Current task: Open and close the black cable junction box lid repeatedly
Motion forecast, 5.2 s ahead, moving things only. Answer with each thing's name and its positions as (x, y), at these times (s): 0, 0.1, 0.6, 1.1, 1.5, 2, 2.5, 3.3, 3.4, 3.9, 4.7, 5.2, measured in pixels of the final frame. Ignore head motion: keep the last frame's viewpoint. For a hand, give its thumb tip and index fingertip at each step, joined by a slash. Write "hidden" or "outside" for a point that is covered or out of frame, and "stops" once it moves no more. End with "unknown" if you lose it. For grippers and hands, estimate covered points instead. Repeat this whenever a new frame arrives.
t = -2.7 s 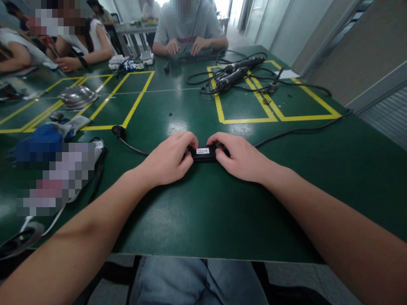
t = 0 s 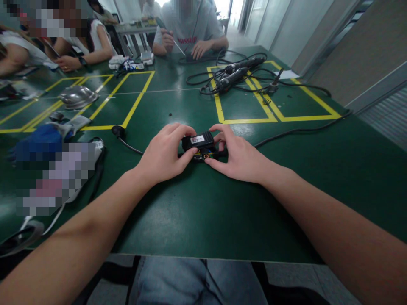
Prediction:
black junction box lid with white label: (198, 141) (189, 136) (191, 138) (191, 138) (191, 138) (191, 138) (187, 140) (202, 151) (203, 151) (202, 152) (192, 135) (187, 136)
left hand: (193, 149)/(193, 139) (185, 143)/(185, 135) (188, 156)/(186, 158) (189, 153)/(187, 154) (182, 155)/(187, 155) (185, 155)/(187, 158) (187, 144)/(189, 145) (199, 158)/(203, 150) (199, 158)/(203, 150) (199, 160)/(203, 150) (191, 142)/(187, 138) (191, 153)/(186, 151)
right hand: (207, 160)/(205, 134) (207, 158)/(207, 137) (215, 154)/(216, 153) (215, 151)/(216, 152) (219, 151)/(217, 153) (218, 152)/(217, 155) (219, 153)/(216, 155) (208, 166)/(204, 141) (208, 162)/(205, 147) (208, 160)/(208, 150) (208, 159)/(210, 140) (213, 154)/(215, 153)

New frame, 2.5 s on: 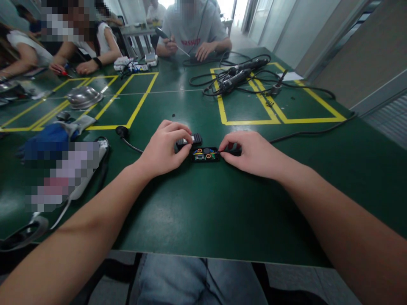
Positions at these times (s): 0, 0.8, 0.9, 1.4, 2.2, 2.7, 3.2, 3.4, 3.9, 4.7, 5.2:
black junction box lid with white label: (190, 141) (205, 151) (205, 152) (204, 153) (194, 136) (190, 136) (190, 136) (190, 136) (190, 136) (199, 142) (204, 150)
left hand: (189, 145)/(192, 146) (201, 159)/(205, 151) (201, 158)/(205, 151) (201, 160)/(205, 151) (193, 142)/(189, 138) (193, 153)/(189, 151) (192, 153)/(190, 154) (188, 152)/(190, 151) (188, 154)/(188, 157) (196, 149)/(204, 137) (202, 158)/(211, 151)
right hand: (221, 154)/(218, 156) (210, 167)/(206, 142) (210, 163)/(207, 148) (210, 161)/(210, 151) (210, 159)/(212, 141) (215, 154)/(218, 154) (216, 151)/(217, 153) (220, 150)/(217, 151) (218, 152)/(217, 155) (223, 162)/(219, 144) (211, 159)/(208, 148)

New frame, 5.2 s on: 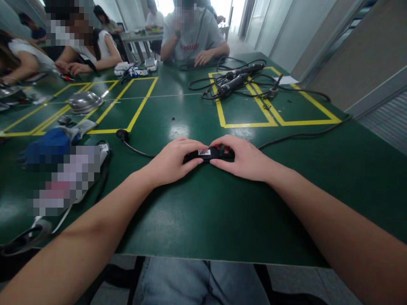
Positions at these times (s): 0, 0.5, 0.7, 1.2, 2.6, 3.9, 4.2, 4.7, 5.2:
black junction box lid with white label: (204, 152) (204, 153) (205, 153) (205, 153) (186, 141) stops
left hand: (202, 160)/(211, 153) (201, 161)/(209, 153) (201, 161)/(208, 153) (202, 160)/(210, 153) (183, 146)/(185, 140) (194, 157)/(192, 158) (191, 156)/(191, 161) (190, 156)/(192, 159) (186, 145)/(187, 135)
right hand: (210, 161)/(208, 151) (210, 162)/(207, 152) (210, 163)/(207, 152) (208, 163)/(209, 152) (211, 157)/(216, 153) (217, 156)/(215, 156) (217, 155)/(218, 158) (218, 155)/(216, 158) (225, 150)/(217, 151)

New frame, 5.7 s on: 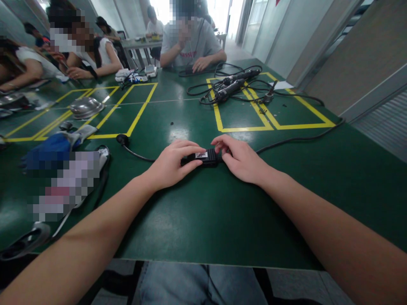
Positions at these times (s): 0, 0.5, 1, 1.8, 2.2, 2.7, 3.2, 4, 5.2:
black junction box lid with white label: (202, 156) (202, 157) (202, 157) (186, 145) (188, 145) (188, 145) (188, 145) (186, 146) (203, 157)
left hand: (202, 162)/(207, 154) (202, 164)/(207, 156) (200, 165)/(204, 139) (184, 149)/(182, 148) (190, 161)/(189, 163) (191, 161)/(189, 161) (188, 161)/(186, 164) (186, 151)/(190, 143) (200, 162)/(208, 158)
right hand: (223, 154)/(210, 148) (206, 167)/(207, 157) (207, 166)/(208, 157) (217, 161)/(217, 157) (213, 162)/(216, 160) (216, 159)/(215, 159) (217, 159)/(215, 162) (218, 161)/(215, 160) (211, 166)/(207, 156)

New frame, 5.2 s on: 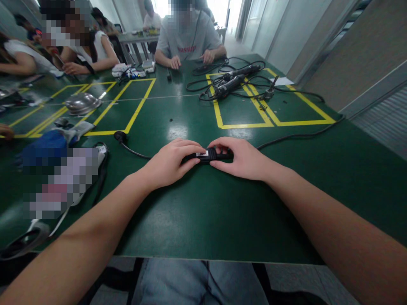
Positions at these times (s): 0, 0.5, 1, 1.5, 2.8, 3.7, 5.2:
black junction box lid with white label: (202, 154) (202, 154) (202, 154) (202, 154) (186, 141) (190, 142) (190, 142)
left hand: (200, 159)/(207, 155) (197, 163)/(205, 156) (196, 163)/(205, 155) (197, 163)/(203, 149) (184, 146)/(187, 143) (193, 157)/(188, 160) (190, 152)/(192, 148)
right hand: (211, 163)/(207, 153) (209, 163)/(207, 154) (209, 164)/(207, 154) (209, 163)/(208, 155) (213, 157)/(216, 153) (213, 156)/(214, 156) (215, 156)/(208, 155)

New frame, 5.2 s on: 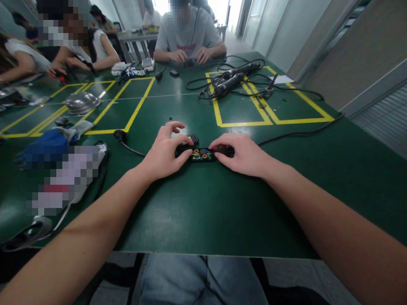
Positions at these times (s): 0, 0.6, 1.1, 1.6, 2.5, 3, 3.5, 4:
black junction box lid with white label: (189, 140) (189, 140) (187, 141) (184, 140) (202, 151) stops
left hand: (190, 150)/(191, 146) (194, 156)/(199, 158) (185, 143)/(193, 139) (183, 144)/(186, 139) (197, 155)/(204, 149) stops
right hand: (214, 154)/(207, 153) (209, 158)/(199, 159) (207, 161)/(198, 158) (205, 166)/(194, 158) (222, 151)/(212, 143) (203, 156)/(203, 151) stops

